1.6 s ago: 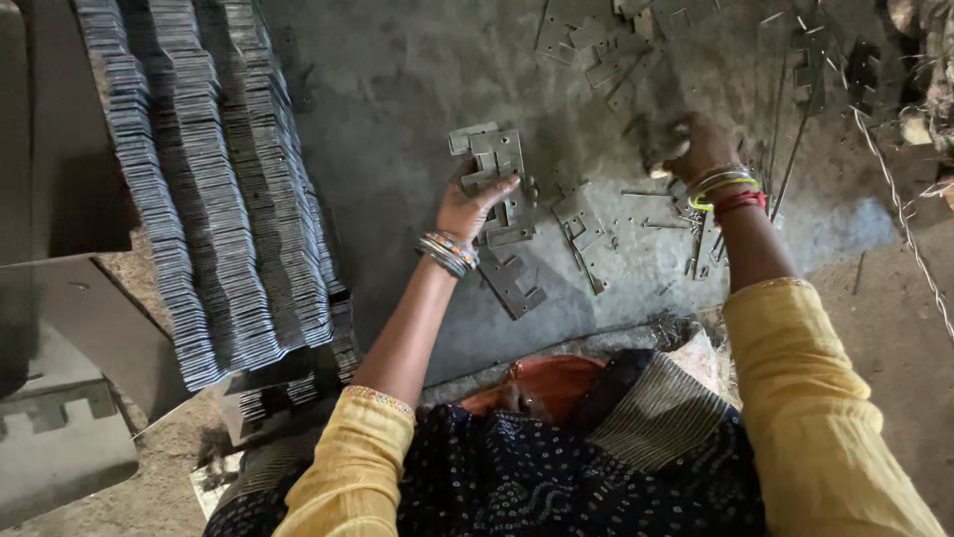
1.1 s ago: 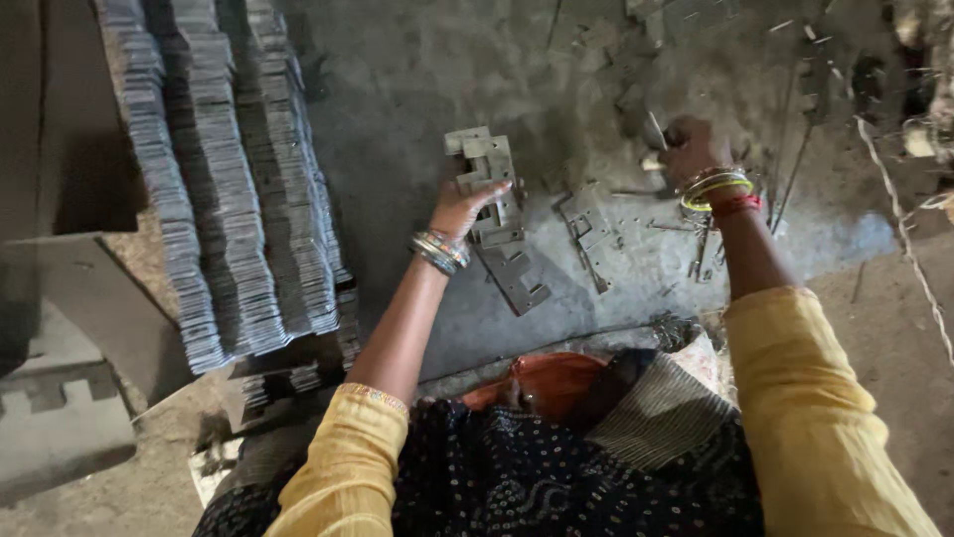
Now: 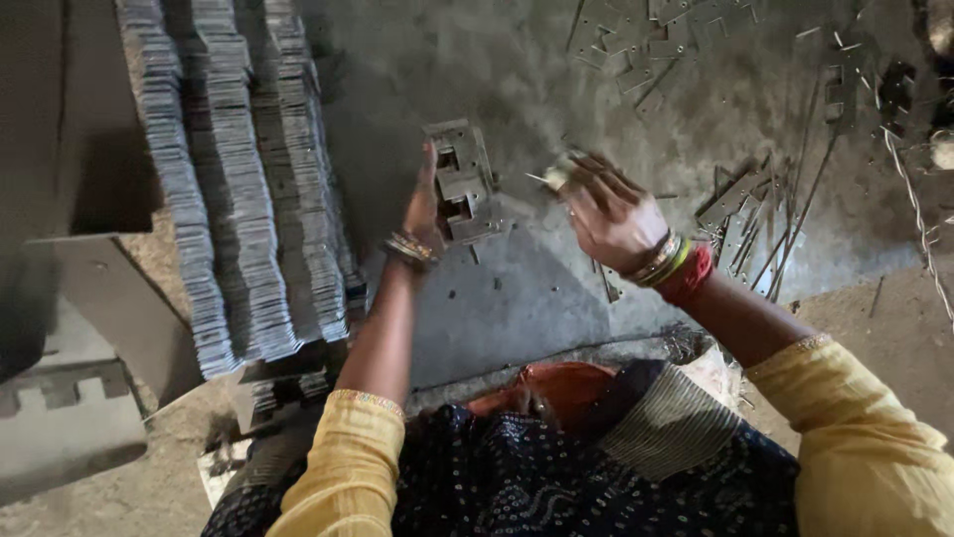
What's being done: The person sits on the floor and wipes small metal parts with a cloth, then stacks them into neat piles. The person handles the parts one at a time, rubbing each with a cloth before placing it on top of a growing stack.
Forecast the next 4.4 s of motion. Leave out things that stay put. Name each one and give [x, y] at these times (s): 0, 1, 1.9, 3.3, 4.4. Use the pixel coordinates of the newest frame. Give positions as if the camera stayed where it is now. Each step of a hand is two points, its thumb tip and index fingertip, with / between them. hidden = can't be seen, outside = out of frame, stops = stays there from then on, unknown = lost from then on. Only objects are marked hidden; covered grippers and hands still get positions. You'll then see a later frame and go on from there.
bunch of notched metal hinge plates: [462, 179] [460, 184] [457, 190] [451, 193] [456, 200]
small handful of metal hinge plates: [626, 45] [626, 45] [525, 156] [528, 182] hidden
left hand: [425, 147]/[465, 150] [478, 189]/[476, 189] [407, 167]/[435, 157] [404, 195]/[431, 159] [405, 183]/[426, 165]
right hand: [582, 199]/[568, 176] [647, 30]/[664, 5] [545, 167]/[543, 133] [526, 178]/[535, 164] [551, 128]/[582, 106]

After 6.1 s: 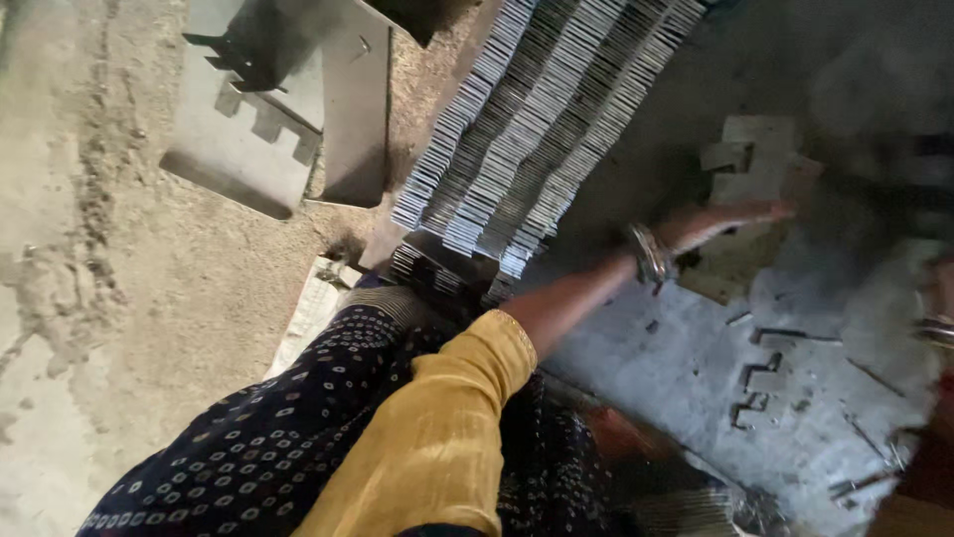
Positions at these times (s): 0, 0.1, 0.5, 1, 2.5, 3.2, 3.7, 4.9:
bunch of notched metal hinge plates: [745, 201] [753, 209] [766, 235] [727, 330] [718, 269] [562, 195] [727, 165] [589, 177]
left hand: [757, 215]/[796, 207] [744, 226]/[782, 209] [734, 282]/[749, 254] [695, 299]/[695, 298] [531, 181]/[549, 133] [517, 132]/[517, 129] [542, 152]/[538, 144] [537, 156]/[543, 130]

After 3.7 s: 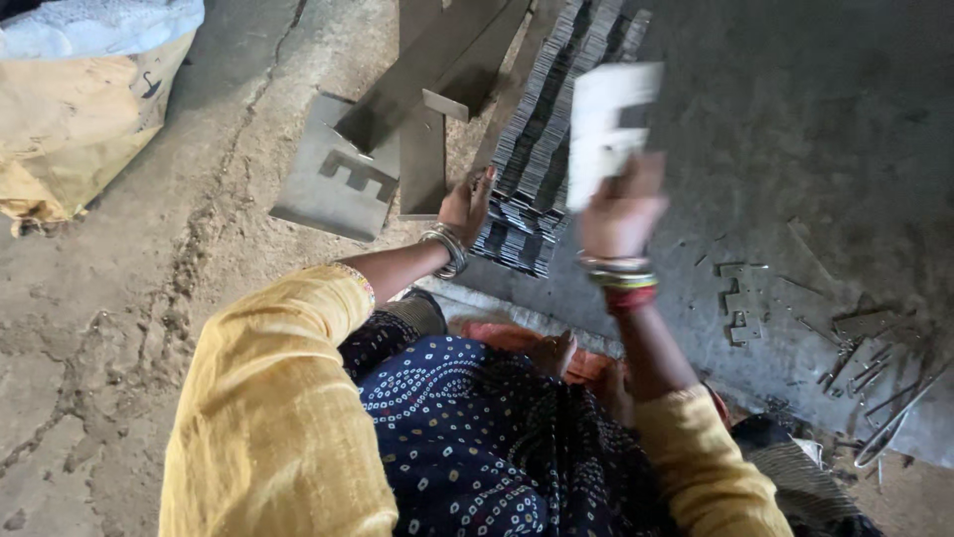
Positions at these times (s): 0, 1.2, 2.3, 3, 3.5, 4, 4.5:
bunch of notched metal hinge plates: [611, 131] [525, 170] [578, 147] [617, 197] [637, 130] [586, 113] [488, 171]
left hand: [488, 169]/[486, 172] [487, 183]/[488, 168] [486, 180]/[476, 179] [485, 173]/[476, 195] [484, 185]/[477, 171] [483, 195]/[476, 175] [466, 182]/[460, 167]
right hand: [609, 177]/[614, 162] [543, 200]/[561, 182] [567, 190]/[582, 180] [602, 210]/[606, 208] [634, 188]/[638, 165] [569, 166]/[585, 152] [515, 191]/[530, 171]

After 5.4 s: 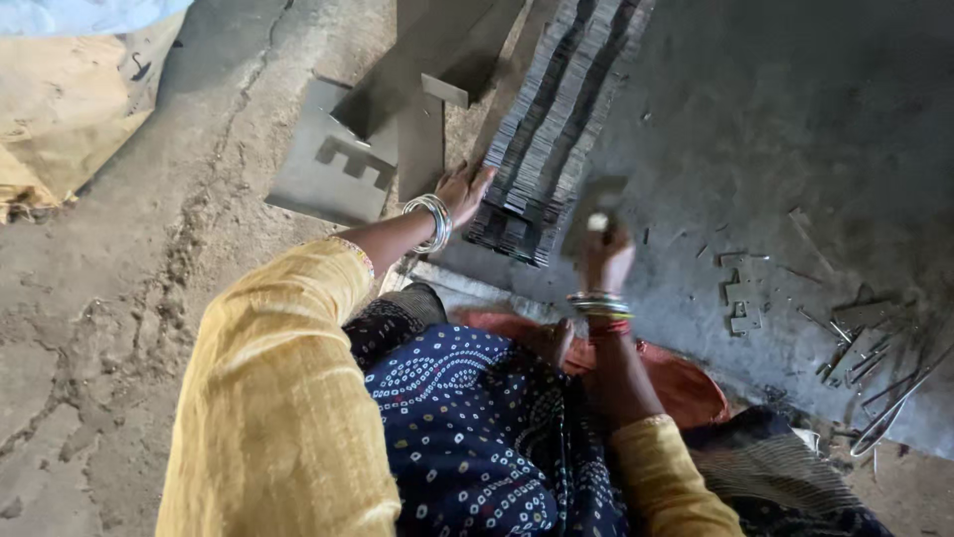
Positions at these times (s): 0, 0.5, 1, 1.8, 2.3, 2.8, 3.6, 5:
bunch of notched metal hinge plates: [596, 212] [560, 176] [520, 212] hidden hidden hidden hidden hidden
maroon cloth rag: hidden hidden hidden hidden hidden outside outside [855, 224]
left hand: [492, 182]/[483, 168] [486, 176]/[484, 165] [501, 172]/[494, 167] [498, 184]/[483, 155] [502, 184]/[476, 159] [684, 179]/[654, 127] [898, 261]/[854, 250] [766, 154]/[866, 137]
right hand: [594, 226]/[595, 217] [582, 207]/[584, 188] [542, 227]/[538, 208] [507, 247]/[519, 196] [671, 273]/[674, 225] unknown

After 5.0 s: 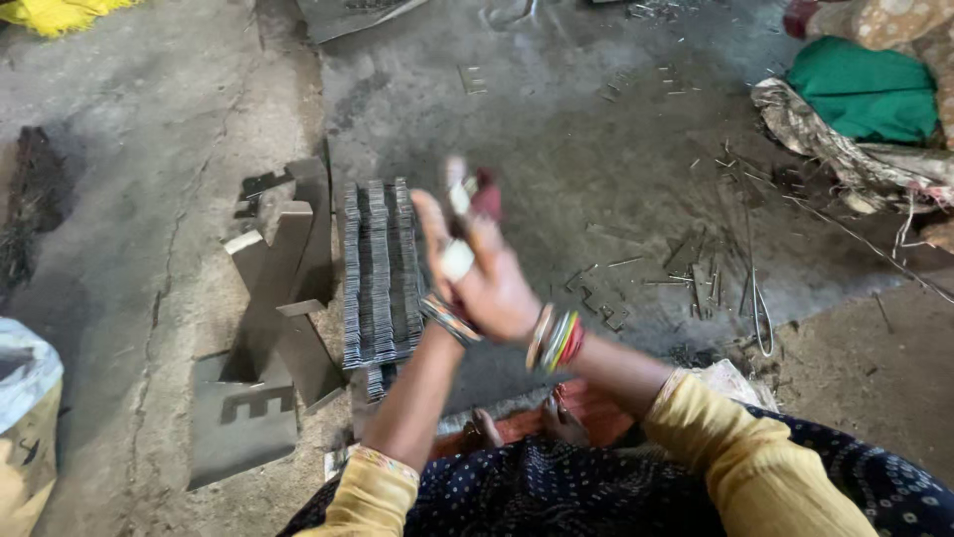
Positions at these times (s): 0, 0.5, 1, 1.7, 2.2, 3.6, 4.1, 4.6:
maroon cloth rag: [483, 201] [512, 274] [538, 208] [505, 204] [504, 175] hidden [480, 197] [438, 176]
left hand: [416, 195]/[469, 162] [466, 215]/[511, 196] [451, 200]/[538, 181] [500, 206]/[537, 186] [499, 204]/[528, 184] [467, 208]/[523, 191] [490, 184]/[466, 156] [466, 158]/[461, 186]
right hand: [466, 244]/[465, 197] [498, 199]/[494, 166] [536, 162]/[536, 138] [506, 201]/[539, 163] [484, 237]/[460, 192] [507, 187]/[501, 178] [539, 154]/[486, 177] [511, 196]/[454, 196]

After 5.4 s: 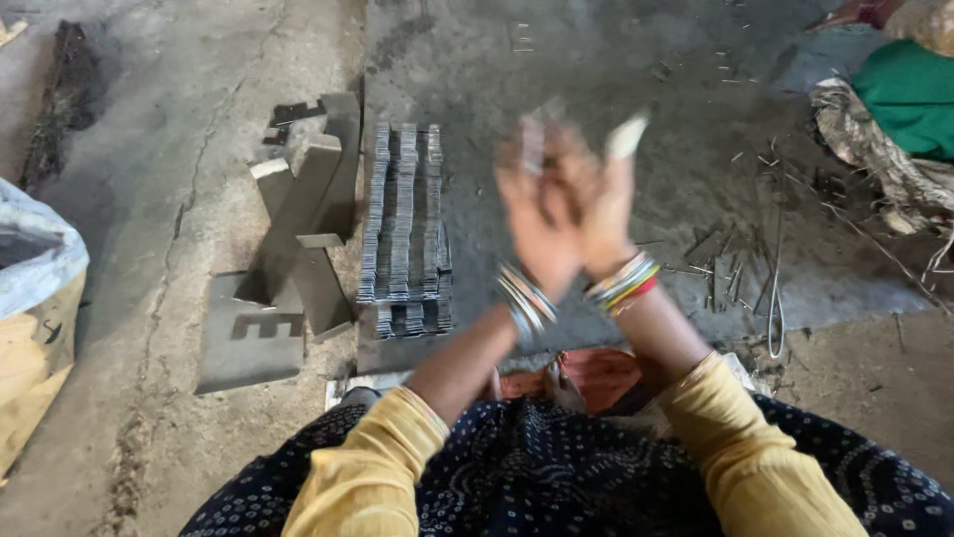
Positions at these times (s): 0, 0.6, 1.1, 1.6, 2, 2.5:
maroon cloth rag: [555, 182] [547, 202] [511, 180] [517, 199] [492, 197] [703, 460]
left hand: [566, 178]/[530, 126] [548, 198]/[521, 155] [513, 160]/[516, 130] [508, 154]/[503, 122] [442, 79]/[442, 78] [370, 183]/[372, 192]
right hand: [641, 123]/[538, 112] [605, 142]/[544, 106] [559, 166]/[475, 172] [535, 180]/[505, 171] [499, 168]/[490, 175] [672, 447]/[687, 449]

